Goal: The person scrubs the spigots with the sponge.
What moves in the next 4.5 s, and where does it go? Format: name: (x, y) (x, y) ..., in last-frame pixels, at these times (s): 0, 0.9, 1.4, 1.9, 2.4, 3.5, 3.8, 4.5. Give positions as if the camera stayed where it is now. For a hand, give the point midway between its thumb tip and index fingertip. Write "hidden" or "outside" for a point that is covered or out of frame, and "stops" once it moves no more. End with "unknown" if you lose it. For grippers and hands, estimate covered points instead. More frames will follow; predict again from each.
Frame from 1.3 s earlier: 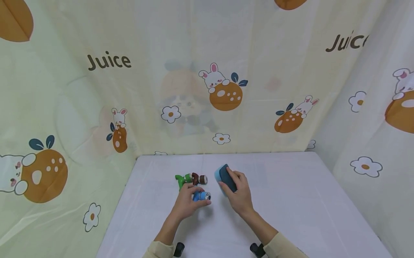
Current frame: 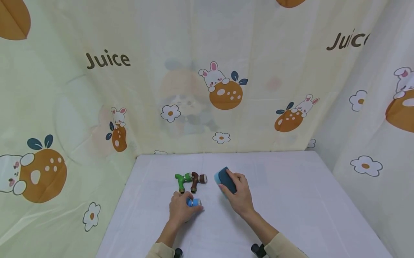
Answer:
brown spigot with chrome cap: (197, 180) (197, 180) (197, 180) (200, 179) (203, 180) (211, 179) (211, 176) (213, 190)
left hand: (205, 199) (206, 182) (211, 177) (213, 179) (214, 180) (217, 171) (219, 172) (220, 176)

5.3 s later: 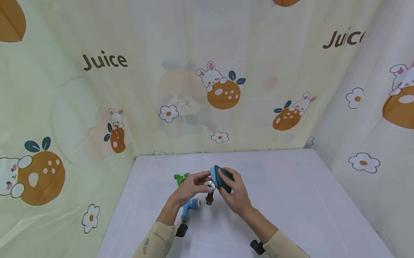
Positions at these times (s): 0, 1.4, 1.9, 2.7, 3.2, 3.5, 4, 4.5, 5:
brown spigot with chrome cap: (210, 192) (209, 184) (204, 178) (208, 179) (214, 182) (214, 181) (214, 180) (213, 180) (211, 177)
right hand: (225, 177) (227, 174) (222, 181) (222, 178) (225, 172) (226, 170) (229, 171) (230, 172) (232, 170)

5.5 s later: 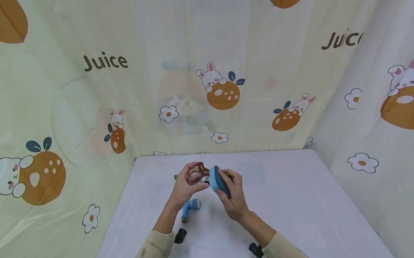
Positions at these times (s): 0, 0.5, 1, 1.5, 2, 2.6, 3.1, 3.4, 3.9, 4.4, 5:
brown spigot with chrome cap: (204, 173) (204, 174) (207, 177) (204, 176) (201, 175) (198, 174) (198, 171) (199, 172) (199, 177) (200, 181) (200, 183)
left hand: (211, 172) (211, 173) (213, 175) (211, 175) (208, 173) (202, 168) (205, 166) (208, 168) (210, 176) (211, 180) (211, 180)
right hand: (225, 178) (222, 178) (223, 179) (223, 180) (222, 182) (222, 181) (217, 181) stops

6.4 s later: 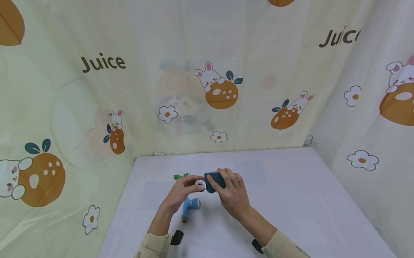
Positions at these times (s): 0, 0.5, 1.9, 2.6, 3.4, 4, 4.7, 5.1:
blue two-tone sponge: (214, 181) (215, 181) (222, 178) (219, 178) (213, 184) (211, 183) (211, 175) (211, 173)
brown spigot with chrome cap: (201, 185) (202, 187) (209, 195) (204, 183) (200, 175) (200, 173) (206, 186) (206, 183)
right hand: (220, 181) (222, 180) (225, 177) (223, 175) (217, 184) (219, 182) (219, 173) (220, 171)

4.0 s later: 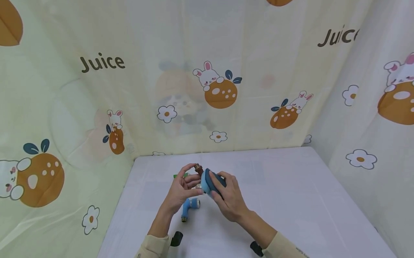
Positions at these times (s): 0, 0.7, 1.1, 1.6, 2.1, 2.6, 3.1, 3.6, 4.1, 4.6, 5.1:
blue two-tone sponge: (211, 182) (211, 175) (211, 173) (212, 176) (214, 178) (223, 179) (211, 185) (208, 185) (211, 181) (217, 176) (219, 174)
brown spigot with chrome cap: (199, 173) (206, 185) (206, 183) (205, 180) (206, 180) (199, 175) (196, 171) (199, 175) (197, 182) (202, 184) (205, 182)
left hand: (206, 175) (211, 177) (211, 177) (210, 177) (210, 177) (202, 170) (197, 167) (207, 174) (209, 179) (212, 181) (213, 180)
right hand: (218, 181) (219, 172) (219, 171) (221, 173) (224, 175) (231, 173) (220, 182) (215, 184) (219, 179) (222, 174) (224, 170)

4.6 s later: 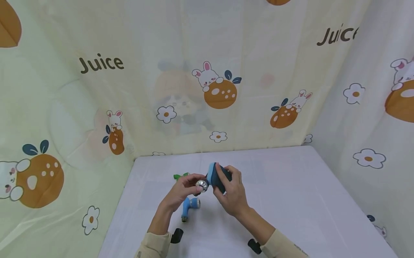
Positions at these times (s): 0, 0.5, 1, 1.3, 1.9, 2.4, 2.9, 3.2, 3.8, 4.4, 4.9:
brown spigot with chrome cap: (202, 184) (205, 182) (201, 180) (200, 181) (202, 181) (204, 183) (203, 187) (206, 194) (205, 193) (208, 191) (210, 190)
left hand: (212, 181) (212, 180) (209, 171) (212, 174) (212, 176) (212, 178) (210, 176) (212, 177) (215, 180) (218, 181) (219, 182)

